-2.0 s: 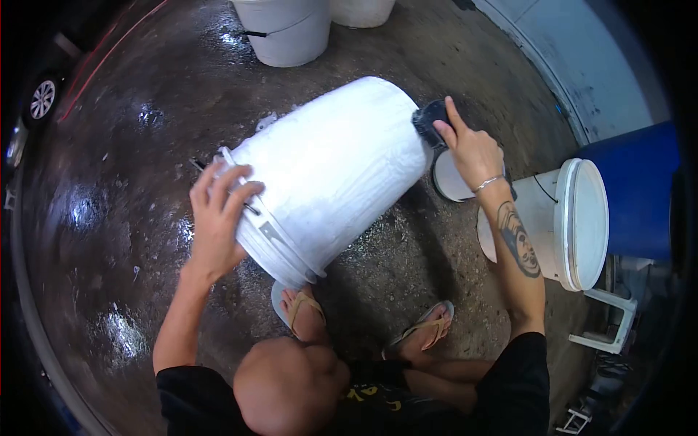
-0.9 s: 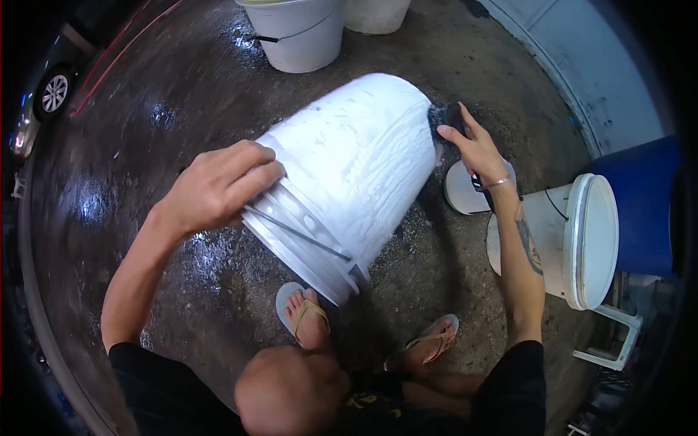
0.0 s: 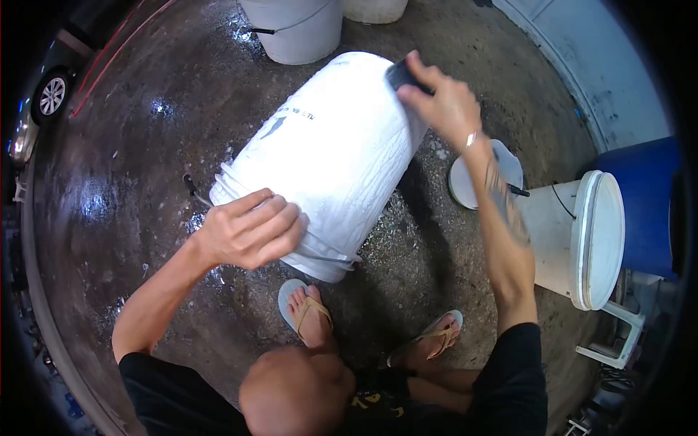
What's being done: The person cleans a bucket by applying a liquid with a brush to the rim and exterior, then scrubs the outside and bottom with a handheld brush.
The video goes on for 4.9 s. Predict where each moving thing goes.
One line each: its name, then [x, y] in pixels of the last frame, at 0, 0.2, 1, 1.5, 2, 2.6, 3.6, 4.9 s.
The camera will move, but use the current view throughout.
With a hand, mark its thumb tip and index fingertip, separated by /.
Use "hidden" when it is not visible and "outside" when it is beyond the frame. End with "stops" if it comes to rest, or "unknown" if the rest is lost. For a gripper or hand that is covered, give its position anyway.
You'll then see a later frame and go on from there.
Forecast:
soapy white plastic bucket: [322, 161] [327, 152] [309, 163] [312, 172] [326, 179] [350, 190] [338, 185] [305, 178]
black scrub brush: [406, 76] [306, 192] [345, 138] [383, 94] [333, 126] [402, 75] [373, 85] [424, 167]
left hand: [290, 223]/[295, 216] [295, 226]/[294, 224] [280, 232]/[276, 237] [317, 272]/[311, 265] [356, 287]/[342, 284] [386, 304]/[375, 300] [375, 295]/[365, 293] [203, 160]/[216, 125]
right hand: [393, 108]/[392, 73] [355, 156]/[339, 117] [367, 160]/[364, 117] [393, 129]/[380, 99] [379, 120]/[360, 95] [389, 98]/[375, 81] [378, 116]/[368, 86] [428, 180]/[435, 142]

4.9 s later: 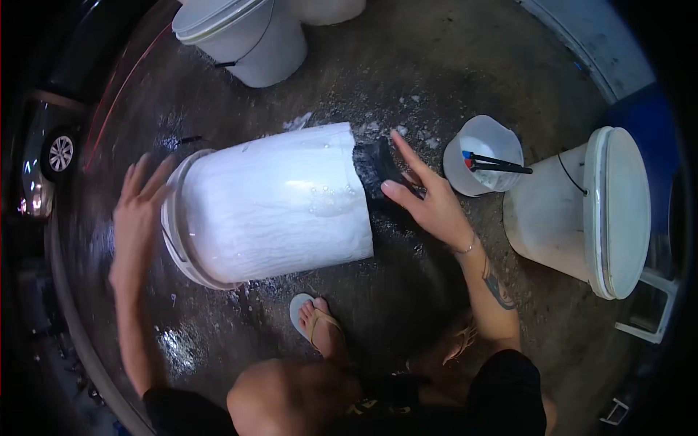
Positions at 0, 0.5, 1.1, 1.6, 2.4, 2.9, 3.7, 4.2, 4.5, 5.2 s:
soapy white plastic bucket: [273, 205] [274, 213] [300, 191] [314, 188] [310, 186] [303, 190] [295, 224] [297, 273] [292, 283] [276, 295]
black scrub brush: [380, 171] [347, 129] [371, 214] [348, 131] [354, 203] [341, 163] [330, 165] [337, 237] [327, 237] [344, 301]
left hand: [176, 210]/[182, 177] [328, 250]/[289, 177] [322, 219]/[296, 143] [329, 216]/[305, 139] [323, 206]/[302, 132] [322, 192]/[304, 126] [330, 269]/[304, 214] [325, 262]/[303, 202] [314, 261]/[292, 209] [315, 262]/[286, 217]
right hand: [384, 187]/[390, 140] [358, 150]/[352, 118] [383, 216]/[374, 189] [368, 141]/[361, 124] [366, 216]/[364, 187] [358, 196]/[360, 165] [343, 173]/[338, 161] [348, 241]/[339, 219] [331, 237]/[328, 214] [349, 302]/[344, 279]

